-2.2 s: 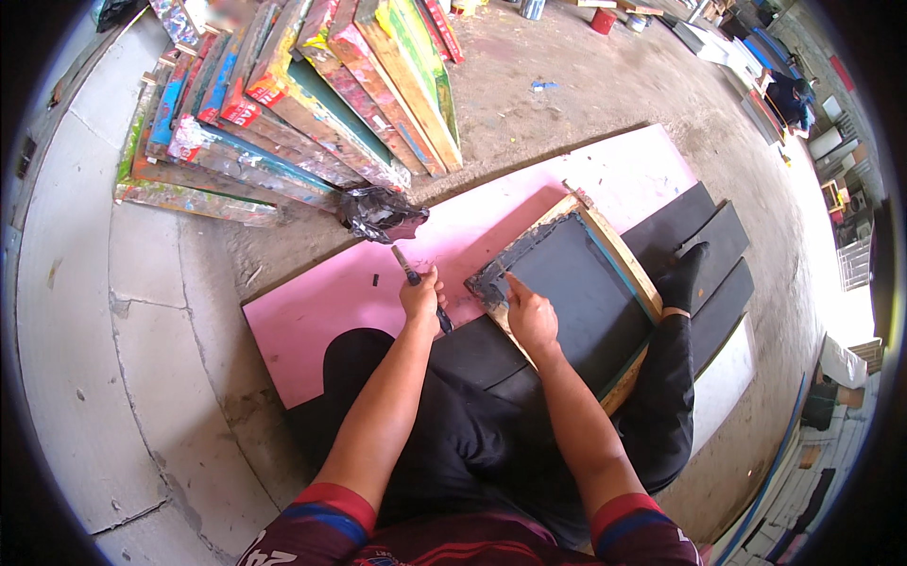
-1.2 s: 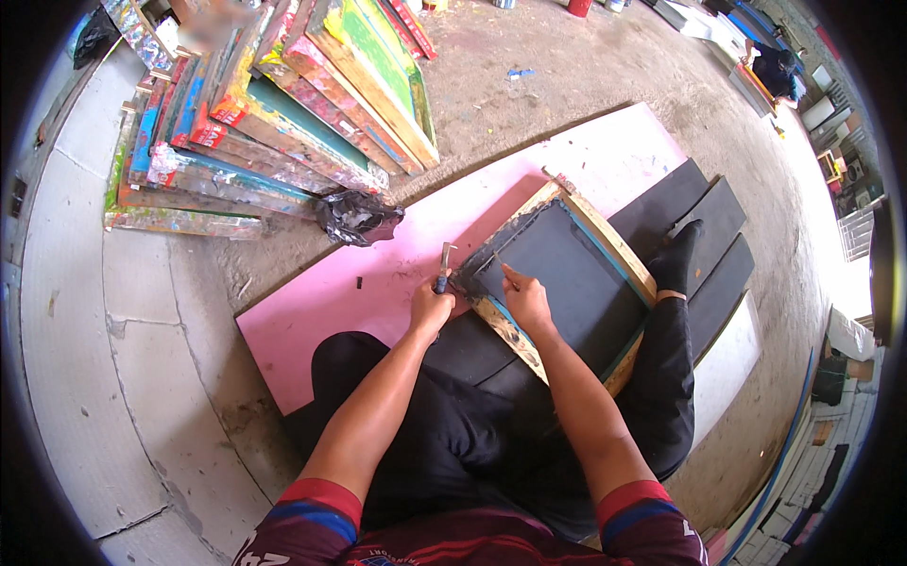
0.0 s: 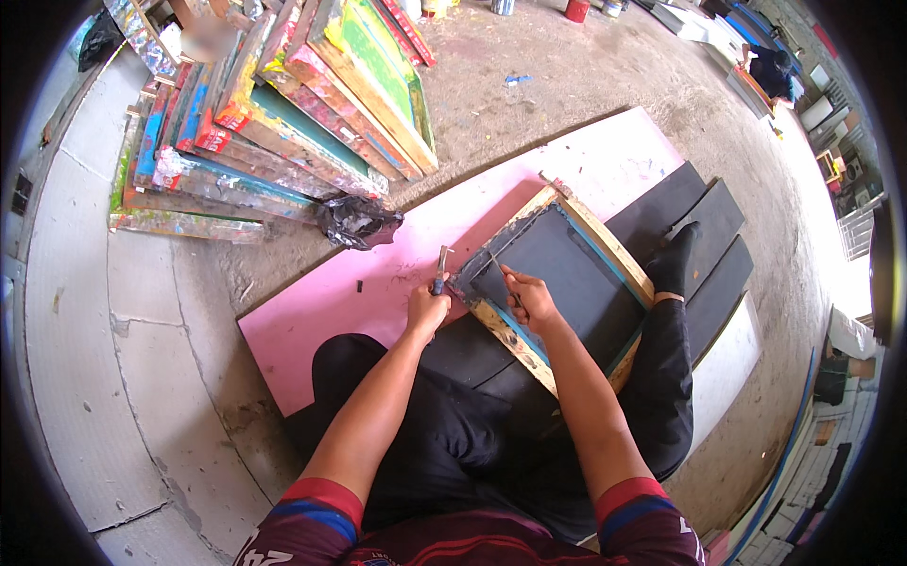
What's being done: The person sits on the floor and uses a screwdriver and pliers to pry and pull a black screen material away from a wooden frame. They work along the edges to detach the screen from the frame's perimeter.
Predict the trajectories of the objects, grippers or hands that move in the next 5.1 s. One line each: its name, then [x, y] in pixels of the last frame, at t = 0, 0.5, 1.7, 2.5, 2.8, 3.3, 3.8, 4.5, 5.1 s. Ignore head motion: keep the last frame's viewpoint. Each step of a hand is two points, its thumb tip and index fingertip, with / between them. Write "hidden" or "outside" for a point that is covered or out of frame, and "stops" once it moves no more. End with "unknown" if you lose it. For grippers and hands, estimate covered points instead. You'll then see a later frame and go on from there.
thin screwdriver: [500, 265] [514, 255] [512, 251] [513, 256] [514, 251] [514, 249] [520, 254] [509, 259] [517, 260]
right hand: [509, 276]/[501, 266] [518, 276]/[520, 257] [519, 271]/[517, 256] [517, 268]/[516, 256] [516, 267]/[516, 255] [519, 264]/[519, 250] [521, 268]/[519, 257] stops

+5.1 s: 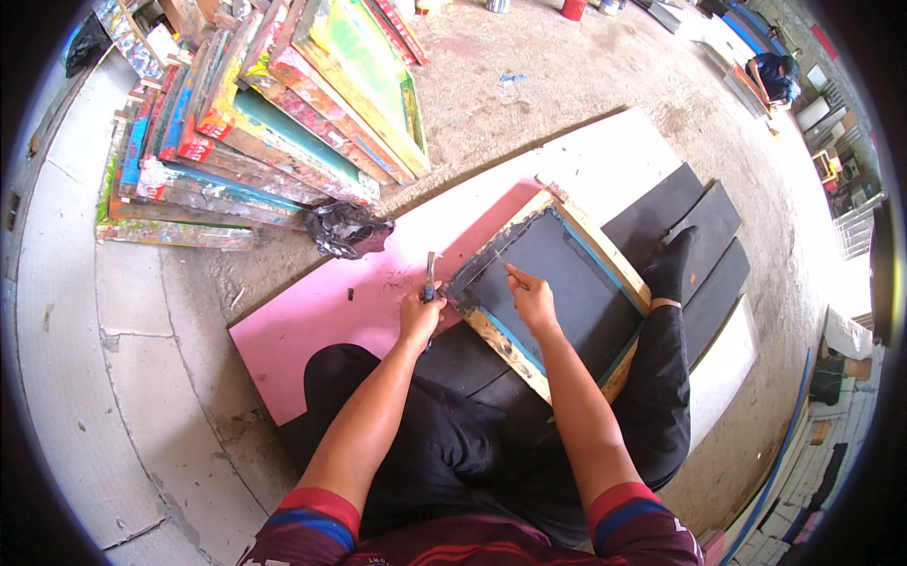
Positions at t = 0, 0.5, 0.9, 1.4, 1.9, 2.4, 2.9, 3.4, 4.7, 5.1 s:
thin screwdriver: [507, 266] [510, 246] [510, 245] [513, 246] [511, 252] [513, 253] [513, 254] [514, 252] [516, 239] [529, 231]
right hand: [512, 274]/[509, 265] [518, 264]/[518, 253] [518, 268]/[516, 254] [517, 261]/[517, 249] [518, 253]/[511, 247] [520, 274]/[517, 259] [515, 270]/[514, 256] [517, 270]/[517, 255] [519, 255]/[519, 244] [533, 245]/[533, 234]

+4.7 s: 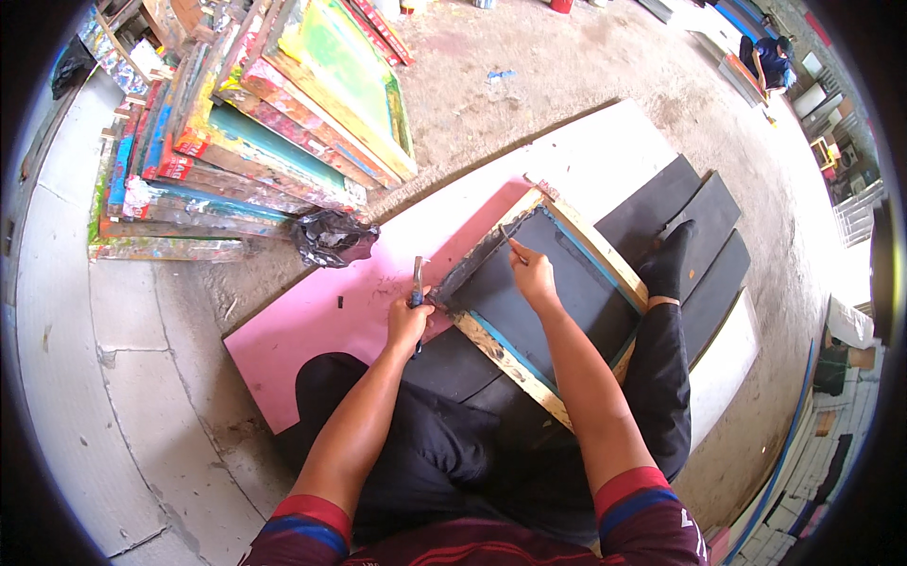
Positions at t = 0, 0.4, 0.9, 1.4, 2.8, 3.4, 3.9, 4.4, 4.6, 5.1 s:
right hand: [513, 257]/[514, 245] [527, 246]/[527, 235] [522, 246]/[522, 233] [524, 246]/[524, 233] [518, 263]/[519, 251] [521, 256]/[515, 251] [531, 253]/[528, 240] [524, 258]/[524, 244] [526, 256]/[526, 240] [526, 250]/[524, 238]

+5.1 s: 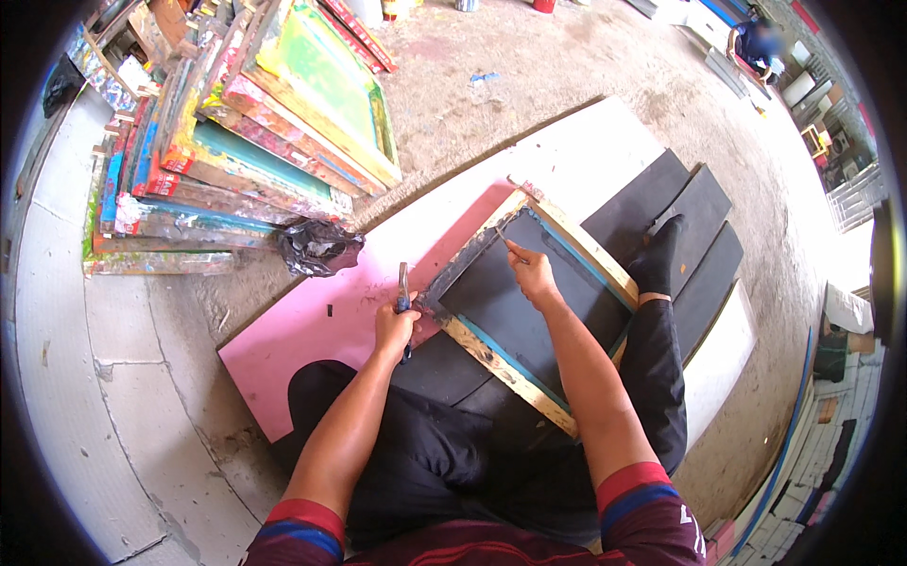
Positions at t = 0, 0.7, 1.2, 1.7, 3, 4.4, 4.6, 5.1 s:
thin screwdriver: [506, 241] [520, 228] [517, 227] [515, 225] [516, 231] [527, 222] stops
right hand: [513, 251]/[511, 240] [522, 241]/[521, 229] [518, 238]/[517, 225] [518, 238]/[518, 225] [521, 248]/[519, 237] [531, 232]/[528, 221] [531, 227]/[528, 217] [524, 228]/[524, 216]

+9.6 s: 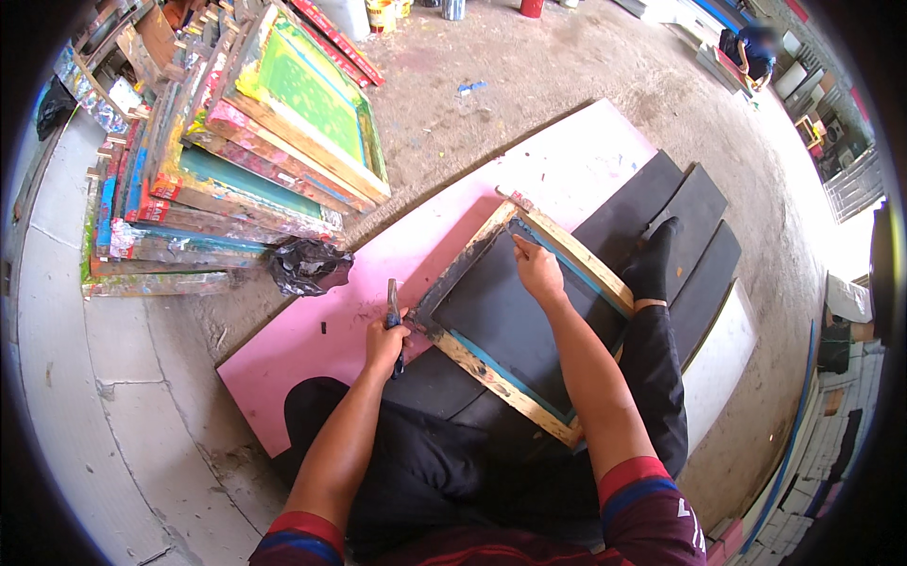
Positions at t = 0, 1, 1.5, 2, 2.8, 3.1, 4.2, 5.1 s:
thin screwdriver: [513, 236] [512, 234] [513, 240] [527, 227] [523, 221] [520, 220] [522, 221] [523, 226]

